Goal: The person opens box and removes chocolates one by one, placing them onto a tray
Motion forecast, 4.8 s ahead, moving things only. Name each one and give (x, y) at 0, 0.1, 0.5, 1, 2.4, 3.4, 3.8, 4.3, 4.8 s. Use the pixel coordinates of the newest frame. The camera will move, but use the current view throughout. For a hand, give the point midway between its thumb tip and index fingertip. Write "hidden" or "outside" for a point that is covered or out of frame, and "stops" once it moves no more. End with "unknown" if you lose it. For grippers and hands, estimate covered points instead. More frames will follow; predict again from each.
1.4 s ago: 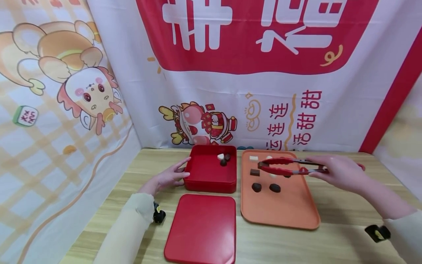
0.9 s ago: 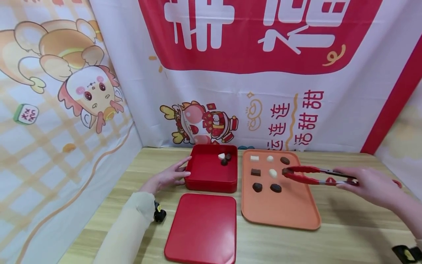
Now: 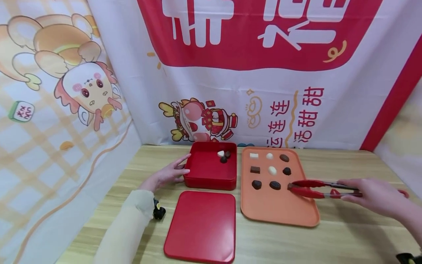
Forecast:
red tongs: (333, 190) (334, 189) (333, 187) (321, 171) (242, 142) (234, 146) stops
right hand: (336, 194) (336, 193) (335, 190) (320, 173) (248, 136) (236, 140) stops

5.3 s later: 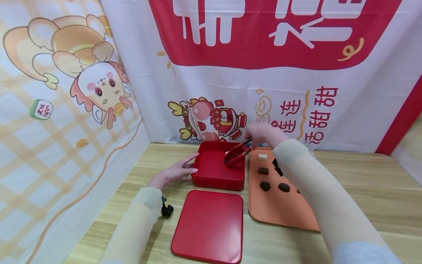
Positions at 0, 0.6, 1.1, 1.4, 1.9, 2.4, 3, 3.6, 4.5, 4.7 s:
red tongs: (242, 149) (244, 144) (255, 139) (268, 139) (289, 151) (308, 164) (312, 187) (308, 197) (307, 185) (302, 175)
dark round chocolate: (228, 159) (226, 154) (229, 149) (237, 149) (253, 157) (267, 165) (270, 190) (267, 201) stops
right hand: (245, 144) (247, 140) (257, 137) (269, 139) (290, 151) (309, 166) (312, 189) (307, 198) (305, 188) (301, 178)

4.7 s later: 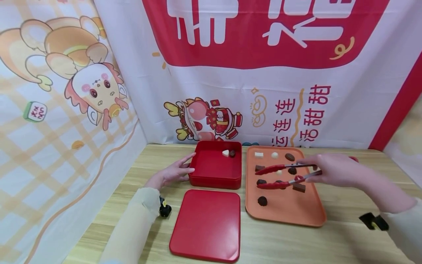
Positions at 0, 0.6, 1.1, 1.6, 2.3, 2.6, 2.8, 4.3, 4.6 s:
red tongs: (297, 172) (273, 147) (253, 143) (244, 144) (240, 148) stops
right hand: (296, 175) (272, 148) (254, 142) (245, 142) (243, 145) (243, 146) stops

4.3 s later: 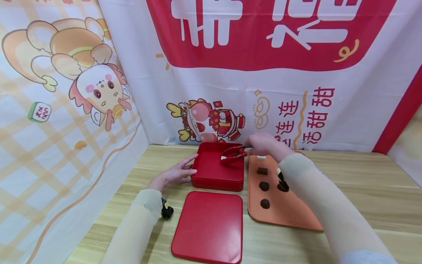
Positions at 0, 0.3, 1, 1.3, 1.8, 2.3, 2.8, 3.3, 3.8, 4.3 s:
red tongs: (241, 151) (241, 150) (256, 146) (267, 146) (291, 155) (312, 172) (326, 194) (330, 205) (328, 207) (312, 186)
white heart chocolate: (224, 158) (222, 154) (228, 148) (238, 146) (255, 153) (271, 167) (284, 190) (287, 202) stops
right hand: (244, 151) (244, 150) (257, 145) (269, 147) (292, 157) (313, 177) (328, 199) (332, 210) (330, 211) (313, 189)

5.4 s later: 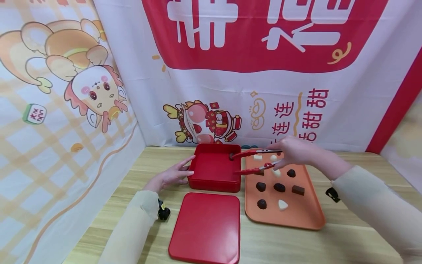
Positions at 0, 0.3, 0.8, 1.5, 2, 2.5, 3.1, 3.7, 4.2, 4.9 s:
red tongs: (267, 158) (261, 147) (246, 138) (237, 133) (239, 133) (238, 134) (239, 137) (239, 137) (240, 130) (241, 128)
right hand: (265, 160) (260, 148) (247, 137) (237, 130) (238, 131) (237, 132) (236, 135) (239, 135) (241, 128) (238, 124)

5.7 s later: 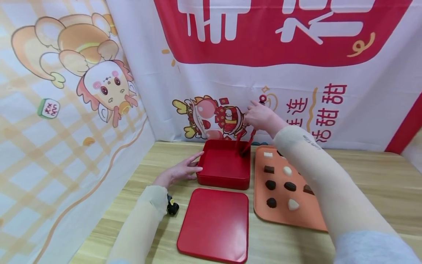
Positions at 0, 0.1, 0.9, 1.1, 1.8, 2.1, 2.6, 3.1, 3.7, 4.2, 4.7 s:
red tongs: (250, 128) (250, 129) (249, 134) (249, 135) (248, 139) (249, 140) (249, 140) (255, 138) (286, 145) (319, 164) (346, 189)
brown oval chocolate: (242, 153) (242, 153) (242, 153) (242, 153) (242, 153) (232, 155) (231, 155) (235, 149) (260, 151) (283, 166) (304, 187)
right hand: (247, 126) (248, 127) (248, 132) (248, 133) (248, 137) (249, 138) (250, 138) (258, 137) (289, 146) (324, 167) (351, 194)

